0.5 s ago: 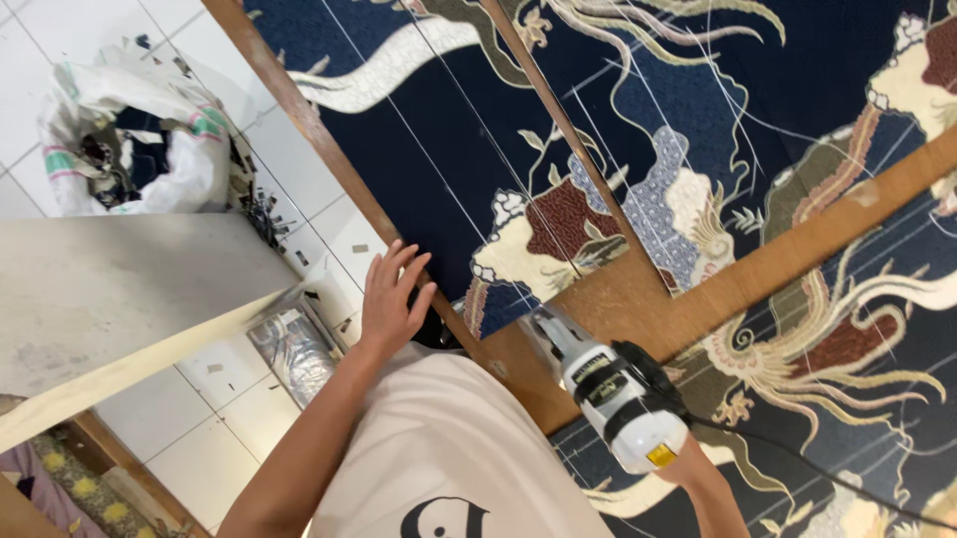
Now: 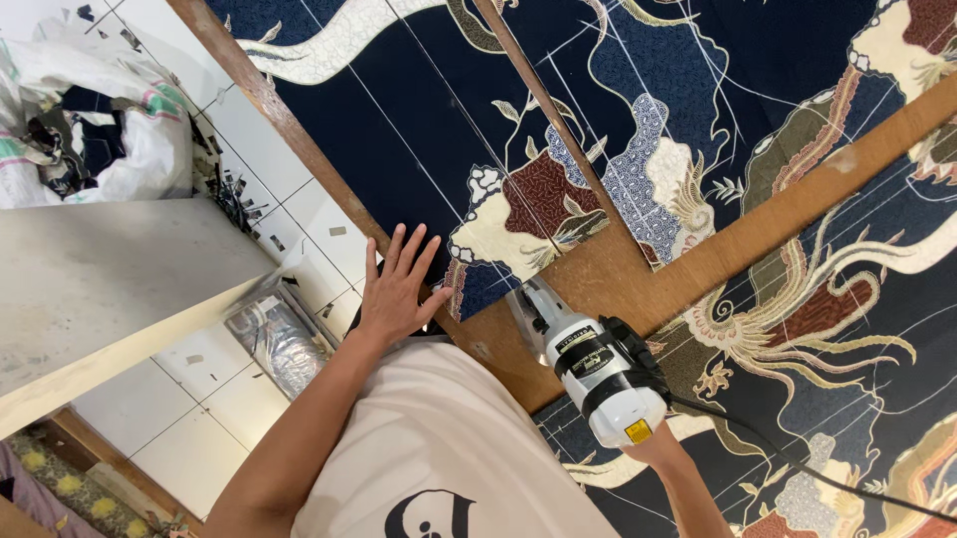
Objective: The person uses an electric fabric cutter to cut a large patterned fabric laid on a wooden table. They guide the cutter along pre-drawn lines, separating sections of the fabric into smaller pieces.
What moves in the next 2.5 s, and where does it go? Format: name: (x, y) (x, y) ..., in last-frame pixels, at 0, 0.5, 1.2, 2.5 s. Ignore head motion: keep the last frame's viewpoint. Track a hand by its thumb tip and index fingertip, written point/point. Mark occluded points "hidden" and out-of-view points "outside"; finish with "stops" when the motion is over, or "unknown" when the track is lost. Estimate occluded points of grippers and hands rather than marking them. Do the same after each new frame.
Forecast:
white and black electric fabric cutter: (595, 372) (595, 371) (598, 375) (587, 331)
right hand: (602, 428)/(601, 411) (605, 427)/(604, 403) (605, 427)/(605, 408) (585, 382)/(581, 364)

